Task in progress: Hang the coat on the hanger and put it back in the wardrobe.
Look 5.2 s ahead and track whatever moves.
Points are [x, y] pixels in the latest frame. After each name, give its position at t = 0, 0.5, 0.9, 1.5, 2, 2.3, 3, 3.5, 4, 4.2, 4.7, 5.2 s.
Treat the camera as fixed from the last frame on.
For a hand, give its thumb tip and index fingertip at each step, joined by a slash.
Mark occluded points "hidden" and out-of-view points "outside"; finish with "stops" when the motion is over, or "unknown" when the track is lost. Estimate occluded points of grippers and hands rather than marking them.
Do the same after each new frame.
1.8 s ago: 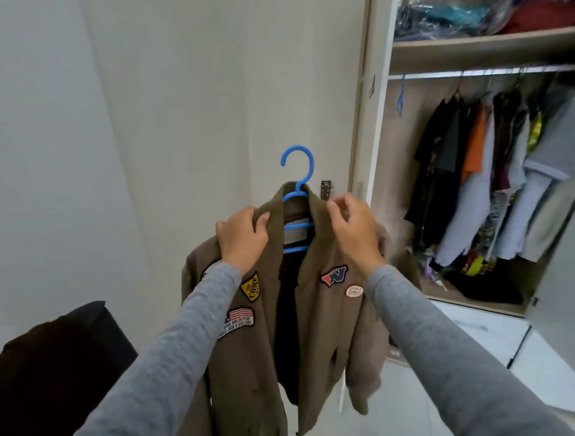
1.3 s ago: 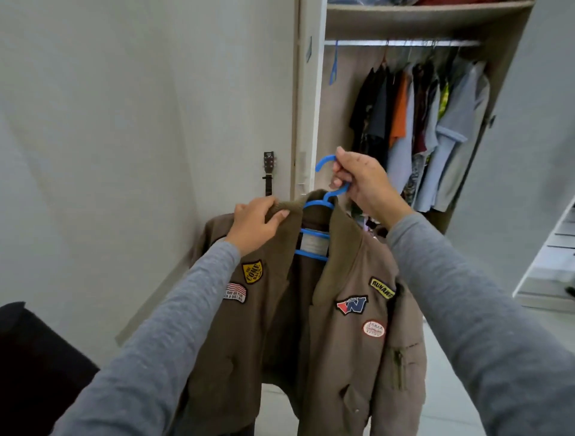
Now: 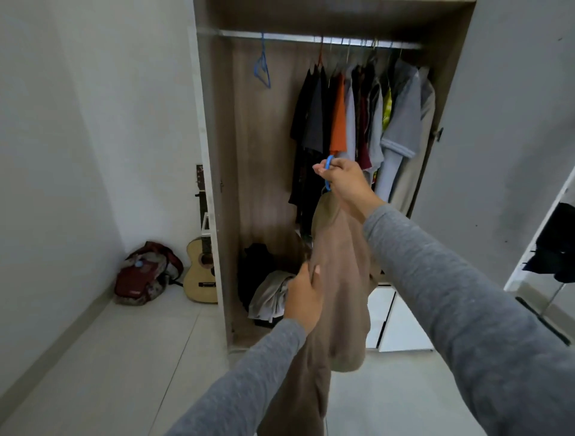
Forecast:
brown coat with patches: [334, 306] [303, 213] [279, 172] [286, 119] [290, 95] [282, 95] [278, 108] [290, 138] stops
blue plastic hanger: [328, 184] [294, 124] [284, 93] [298, 51] [294, 29] [290, 39] [287, 45] stops
blue plastic hanger: [262, 67] [262, 67] [262, 67] [262, 67] [262, 67] [262, 67] [262, 67] [265, 67] [264, 60] [264, 56] [265, 85] [278, 128]
left hand: [318, 263]/[317, 265] [298, 179]/[294, 171] [286, 146]/[282, 133] [293, 110]/[293, 100] [296, 92]/[295, 81] [292, 91]/[289, 78] [295, 91]/[294, 83] [268, 87]/[277, 90] [266, 79]/[268, 77] [264, 75]/[266, 73] [257, 99]/[259, 95] [247, 109]/[241, 115]
right hand: [322, 172]/[318, 168] [289, 111]/[287, 109] [283, 82]/[279, 81] [294, 55]/[293, 55] [294, 36]/[292, 32] [289, 38]/[290, 34] [287, 52]/[288, 47] [267, 61]/[268, 54] [271, 58]/[271, 59] [270, 57]/[272, 61] [268, 89]/[268, 88] [288, 121]/[286, 131]

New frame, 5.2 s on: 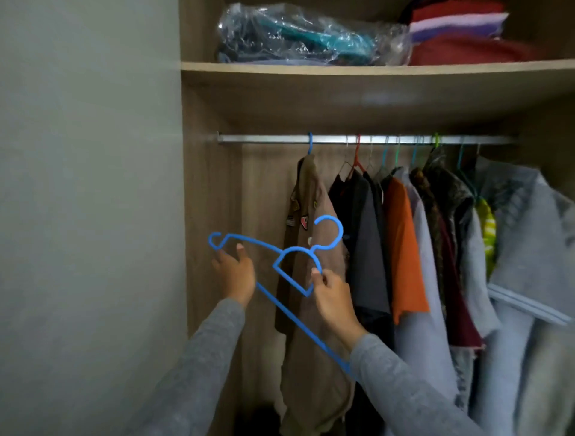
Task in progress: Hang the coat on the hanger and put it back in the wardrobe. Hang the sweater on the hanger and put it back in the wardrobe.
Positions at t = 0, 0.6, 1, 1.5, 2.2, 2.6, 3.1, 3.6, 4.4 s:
blue plastic hanger: [296, 270] [422, 369] outside hidden hidden hidden hidden hidden hidden
left hand: [239, 247]/[230, 253] [377, 348]/[367, 372] outside unknown
right hand: [314, 269]/[311, 288] [445, 340]/[471, 378] outside unknown

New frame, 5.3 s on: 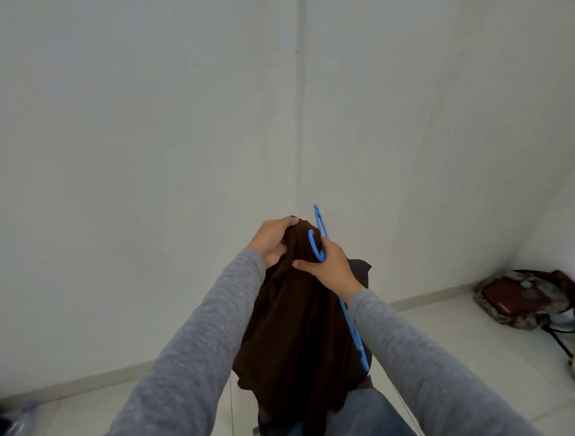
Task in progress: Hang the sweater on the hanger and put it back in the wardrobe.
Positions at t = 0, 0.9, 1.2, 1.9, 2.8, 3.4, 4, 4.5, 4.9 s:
blue plastic hanger: [331, 265] [419, 246] [417, 249] [401, 239] [428, 228] [394, 217] [403, 126] [376, 178] [372, 174]
dark brown sweater: [296, 324] [344, 287] [354, 253] [349, 282] [361, 298] [331, 311] [340, 306] [347, 289] [339, 297]
left hand: [298, 222]/[305, 226] [286, 198]/[289, 199] [293, 127]/[295, 131] [327, 155]/[341, 158] [310, 247]/[308, 254] [318, 179]/[311, 197] [341, 200]/[336, 215] [303, 163]/[294, 176] [316, 145]/[311, 165]
right hand: [287, 260]/[305, 244] [390, 204]/[389, 201] [390, 208]/[386, 203] [367, 192]/[365, 190] [400, 196]/[395, 200] [394, 190]/[388, 197] [434, 105]/[430, 100] [388, 151]/[381, 154] [392, 156]/[388, 151]

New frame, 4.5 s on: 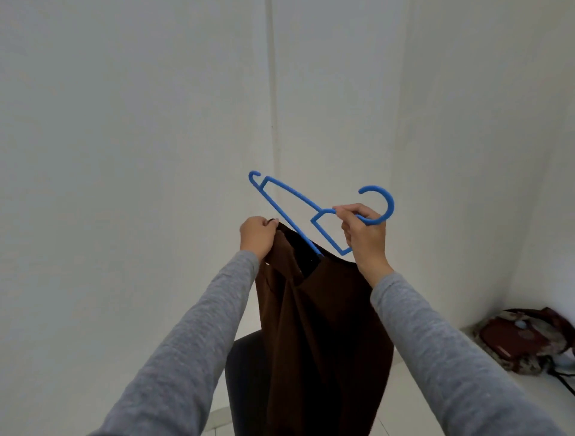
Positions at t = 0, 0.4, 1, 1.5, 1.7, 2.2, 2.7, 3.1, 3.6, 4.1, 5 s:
blue plastic hanger: [332, 231] [328, 228] [311, 263] [319, 266] [321, 277] [337, 285] [406, 301] outside hidden hidden hidden
dark brown sweater: [323, 337] [314, 345] [312, 362] [314, 367] [320, 375] [302, 392] [336, 402] outside outside hidden hidden
left hand: [274, 220]/[265, 232] [283, 205]/[279, 222] [223, 238]/[224, 243] [233, 231]/[224, 238] [245, 225]/[237, 232] [266, 273]/[255, 265] [268, 265]/[271, 272] [404, 274]/[409, 278] outside outside unknown
right hand: [339, 209]/[334, 212] [343, 212]/[339, 209] [325, 256]/[319, 257] [331, 261]/[326, 262] [313, 274]/[310, 278] [324, 255]/[319, 263] [392, 266]/[388, 276] outside outside unknown

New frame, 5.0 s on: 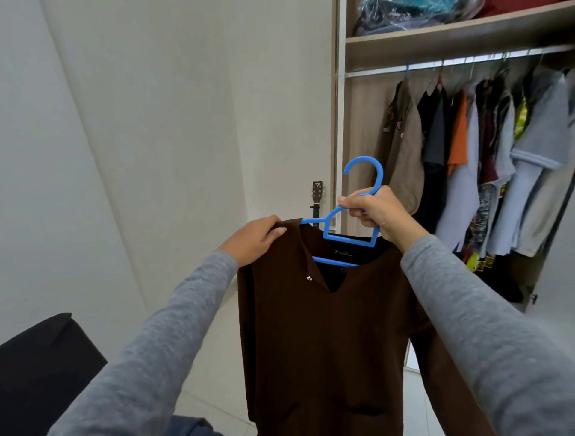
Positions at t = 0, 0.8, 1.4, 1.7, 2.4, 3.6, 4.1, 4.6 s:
blue plastic hanger: [350, 227] [340, 220] [295, 197] [308, 196] [373, 202] [420, 134] [385, 104] [375, 93]
dark brown sweater: [332, 337] [335, 344] [330, 315] [316, 316] [363, 319] [416, 210] [393, 173] [379, 151]
left hand: [283, 227]/[281, 233] [294, 221]/[293, 226] [252, 209]/[257, 212] [265, 202]/[268, 208] [331, 209]/[333, 213] [386, 133]/[384, 133] [383, 133]/[374, 130] [390, 146]/[384, 136]
right hand: [337, 201]/[337, 207] [367, 199]/[370, 204] [426, 216]/[423, 217] [383, 193]/[379, 184] [393, 190]/[389, 204] [460, 140]/[462, 145] [399, 111]/[402, 118] [379, 102]/[376, 106]

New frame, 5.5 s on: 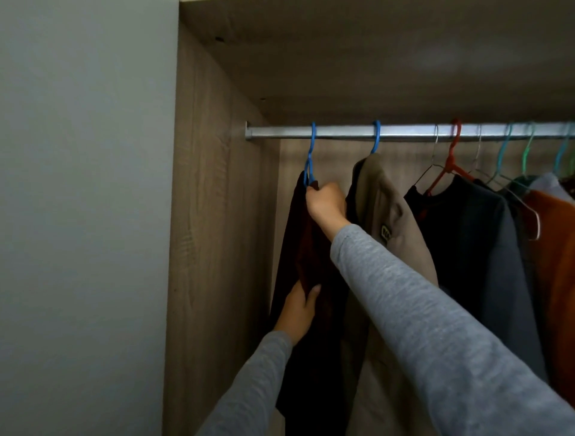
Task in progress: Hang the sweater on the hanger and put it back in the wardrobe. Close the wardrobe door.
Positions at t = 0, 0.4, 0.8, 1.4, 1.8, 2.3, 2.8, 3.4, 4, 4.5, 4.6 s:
dark brown sweater: [310, 292] [302, 310] [308, 343] [296, 348] stops
left hand: [319, 284]/[318, 266] [321, 334]/[317, 315] [337, 401]/[327, 378] unknown
right hand: [312, 185]/[310, 193] [322, 240]/[327, 218] [367, 311]/[359, 290] unknown

